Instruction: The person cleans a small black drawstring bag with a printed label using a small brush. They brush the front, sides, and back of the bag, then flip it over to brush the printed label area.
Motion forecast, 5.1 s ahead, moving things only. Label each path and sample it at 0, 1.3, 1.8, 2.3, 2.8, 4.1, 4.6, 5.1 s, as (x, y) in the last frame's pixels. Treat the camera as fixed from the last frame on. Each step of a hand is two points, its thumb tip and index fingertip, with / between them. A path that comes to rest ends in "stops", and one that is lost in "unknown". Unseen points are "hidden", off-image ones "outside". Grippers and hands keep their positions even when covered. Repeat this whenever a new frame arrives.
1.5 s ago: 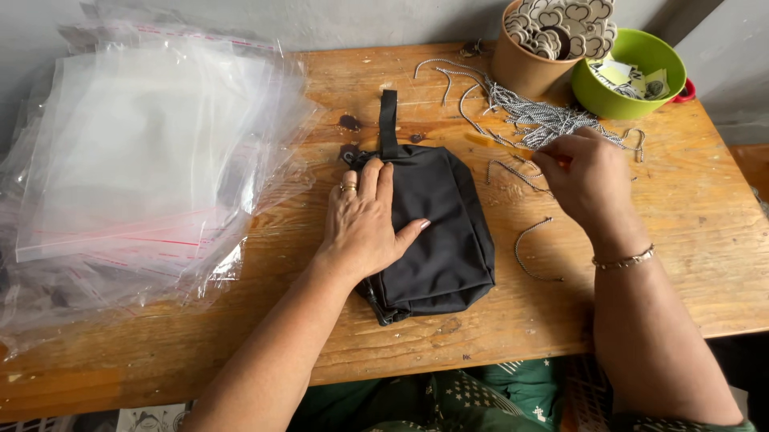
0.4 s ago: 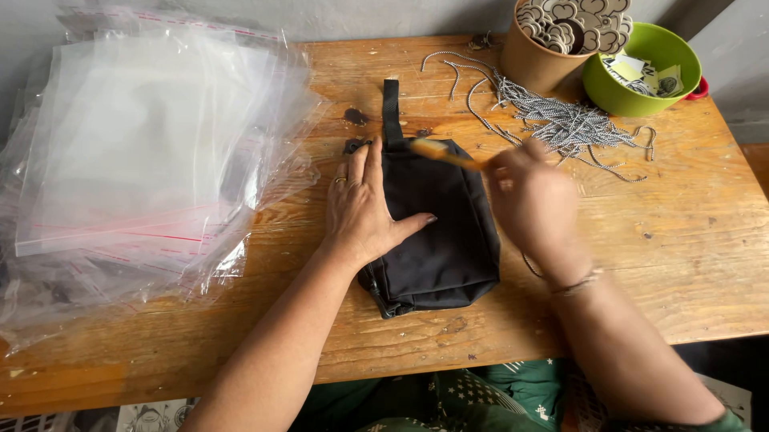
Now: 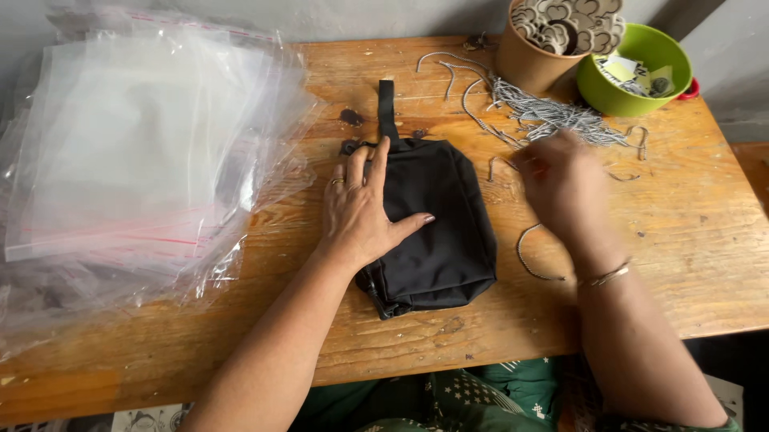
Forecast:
black fabric pouch with printed label: (423, 226) (413, 221) (381, 210) (382, 205) (386, 208) (417, 218) stops
orange toothbrush: (505, 161) (505, 138) (498, 176) (481, 213) (521, 146) (441, 188) (437, 171) (403, 220)
left hand: (426, 220)/(382, 139) (421, 283)/(378, 167) (386, 255)/(379, 172) (430, 252)/(392, 174) (430, 267)/(398, 176) (441, 262)/(445, 219) stops
right hand: (519, 159)/(521, 158) (526, 143)/(531, 143) (512, 175)/(518, 175) (496, 209)/(495, 207) (524, 144)/(534, 137) (466, 190)/(458, 182) (468, 168)/(458, 169) (421, 212)/(418, 215)

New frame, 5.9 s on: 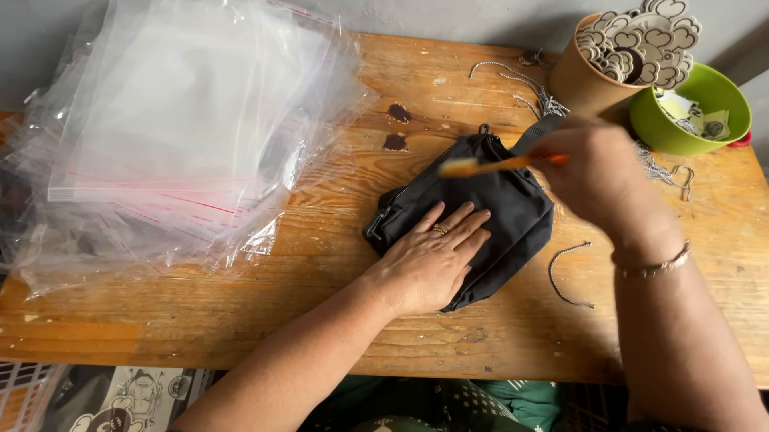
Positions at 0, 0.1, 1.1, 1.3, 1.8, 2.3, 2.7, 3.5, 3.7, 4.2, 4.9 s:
black fabric pouch with printed label: (461, 218) (461, 218) (452, 218) (451, 217) (443, 210) (437, 206) (435, 206) (432, 199) (432, 200) (439, 205) (447, 221)
orange toothbrush: (502, 164) (439, 217) (486, 167) (484, 168) (526, 163) (561, 217) (558, 221) (582, 232) (504, 285) (572, 205) (539, 265)
left hand: (468, 268)/(487, 234) (469, 269)/(487, 233) (472, 269)/(482, 229) (476, 269)/(483, 229) (493, 234)/(477, 206) (446, 218)/(443, 177) (445, 217)/(440, 176) (444, 215)/(428, 173) (445, 215)/(428, 173) (450, 223)/(442, 179) (479, 289)/(455, 187)
right hand: (529, 159)/(524, 155) (471, 202)/(470, 207) (507, 181)/(497, 176) (506, 186)/(500, 178) (555, 177)/(551, 174) (584, 219)/(584, 217) (577, 222)/(578, 215) (596, 254)/(590, 244) (535, 310)/(520, 287) (595, 220)/(588, 208) (561, 266)/(547, 266)

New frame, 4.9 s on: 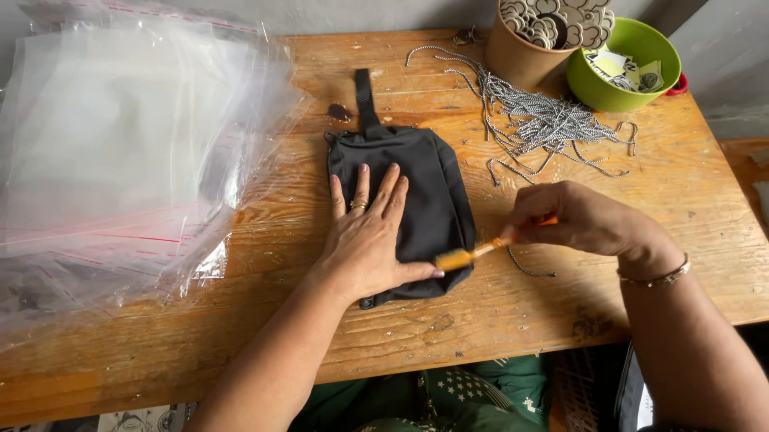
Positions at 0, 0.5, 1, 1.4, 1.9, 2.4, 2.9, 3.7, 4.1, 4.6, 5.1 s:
black fabric pouch with printed label: (400, 214) (401, 221) (398, 221) (399, 221) (400, 221) (399, 222) (397, 210) (403, 193) (405, 191) (432, 202) (432, 203)
orange toothbrush: (495, 242) (487, 228) (508, 158) (522, 140) (459, 148) (476, 155) (529, 169) (471, 207) (464, 201) (486, 157) (488, 119)
left hand: (442, 275)/(403, 178) (422, 292)/(407, 189) (414, 293)/(407, 188) (414, 295)/(406, 192) (416, 296)/(407, 194) (418, 293)/(407, 191) (396, 206)/(387, 173) (398, 202)/(400, 159) (404, 211)/(392, 168) (402, 229)/(386, 207) (405, 237)/(375, 205)
right hand: (515, 240)/(503, 242) (506, 223)/(495, 223) (524, 157)/(519, 149) (534, 147)/(529, 132) (482, 147)/(478, 140) (504, 153)/(498, 147) (555, 182)/(548, 169) (491, 208)/(485, 201) (498, 198)/(480, 201) (519, 161)/(512, 154) (513, 132)/(513, 122)

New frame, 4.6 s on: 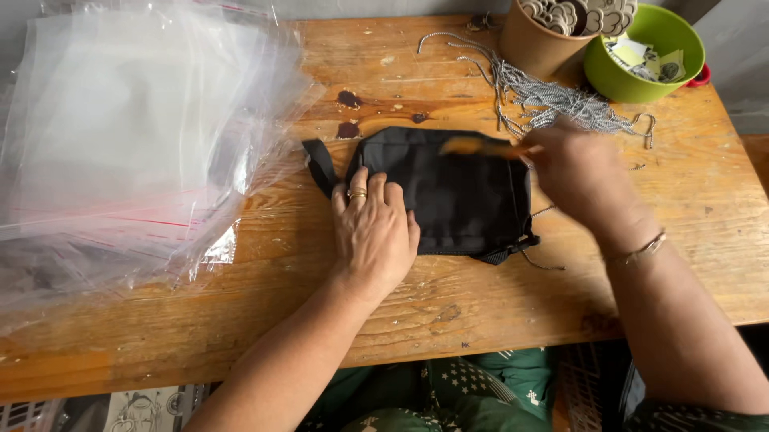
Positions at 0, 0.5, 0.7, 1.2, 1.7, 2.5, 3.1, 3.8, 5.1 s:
black fabric pouch with printed label: (441, 193) (441, 194) (437, 192) (429, 178) (412, 183) (430, 194) (426, 192) (406, 172) (410, 179)
orange toothbrush: (497, 149) (501, 109) (462, 133) (499, 57) (503, 130) (468, 110) (426, 169) (462, 130) (447, 128)
left hand: (410, 220)/(394, 197) (413, 228)/(384, 194) (396, 193)/(353, 162) (377, 159)/(350, 149) (430, 283)/(427, 242) (425, 250)/(369, 191) (419, 249)/(375, 197) (419, 207)/(382, 242) (418, 258)/(398, 246)
right hand: (531, 152)/(524, 146) (526, 123)/(526, 113) (467, 161)/(478, 114) (492, 125)/(502, 104) (516, 149)/(522, 138) (500, 114)/(493, 115) (446, 169)/(437, 161) (482, 147)/(485, 138) (471, 139)/(462, 134)

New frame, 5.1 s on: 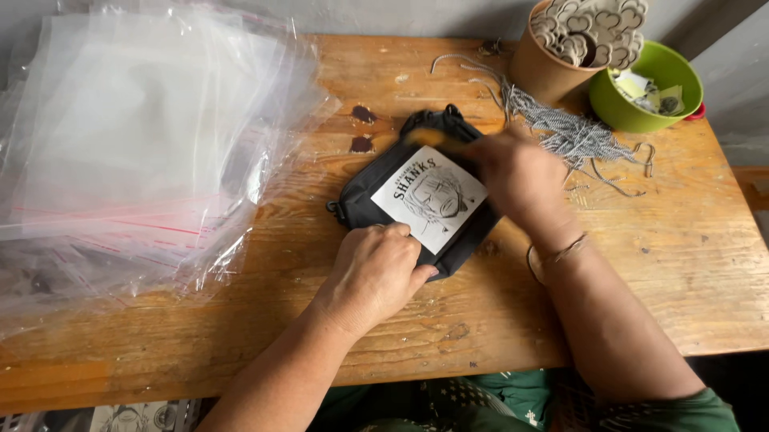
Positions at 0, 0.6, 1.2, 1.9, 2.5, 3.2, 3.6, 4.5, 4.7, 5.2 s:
black fabric pouch with printed label: (421, 196) (417, 193) (421, 197) (424, 197) (413, 190) (406, 190) (414, 218) (412, 219) (411, 213) (413, 212)
orange toothbrush: (457, 146) (451, 149) (422, 172) (416, 203) (504, 209) (476, 184) (468, 141) (408, 158) (464, 125) (423, 144)
left hand: (427, 275)/(407, 262) (425, 271)/(406, 264) (435, 277)/(419, 269) (434, 277)/(414, 258) (437, 258)/(417, 191) (441, 256)/(409, 190) (446, 223)/(400, 210) (437, 227)/(395, 181) (436, 217)/(393, 176) (435, 218)/(392, 174)
right hand: (480, 158)/(471, 153) (471, 160)/(463, 157) (454, 177)/(442, 178) (444, 202)/(433, 202) (520, 208)/(515, 201) (494, 184)/(489, 177) (493, 148)/(486, 136) (431, 158)/(422, 155) (487, 132)/(483, 124) (447, 149)/(441, 143)

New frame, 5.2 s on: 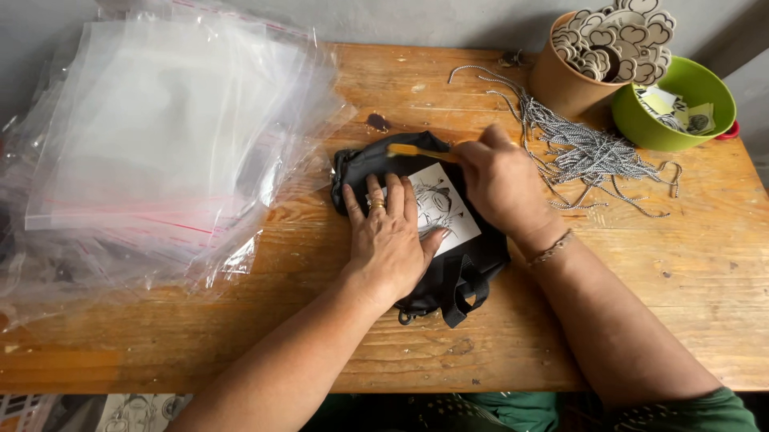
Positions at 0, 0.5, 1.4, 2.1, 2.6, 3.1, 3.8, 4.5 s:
black fabric pouch with printed label: (422, 222) (420, 221) (435, 208) (419, 223) (419, 216) (421, 211) (414, 229) (412, 231)
orange toothbrush: (436, 155) (453, 150) (447, 164) (504, 181) (442, 166) (544, 173) (513, 172) (501, 175)
left hand: (444, 229)/(403, 183) (446, 228)/(402, 181) (451, 280)/(406, 239) (446, 258)/(376, 196) (451, 238)/(401, 196) (447, 231)/(409, 182) (456, 237)/(397, 198) (451, 241)/(424, 188)
right hand: (460, 160)/(454, 154) (475, 160)/(471, 149) (471, 166)/(468, 162) (523, 189)/(522, 179) (470, 171)/(465, 160) (577, 172)/(569, 164) (545, 181)/(537, 169) (528, 173)/(512, 165)

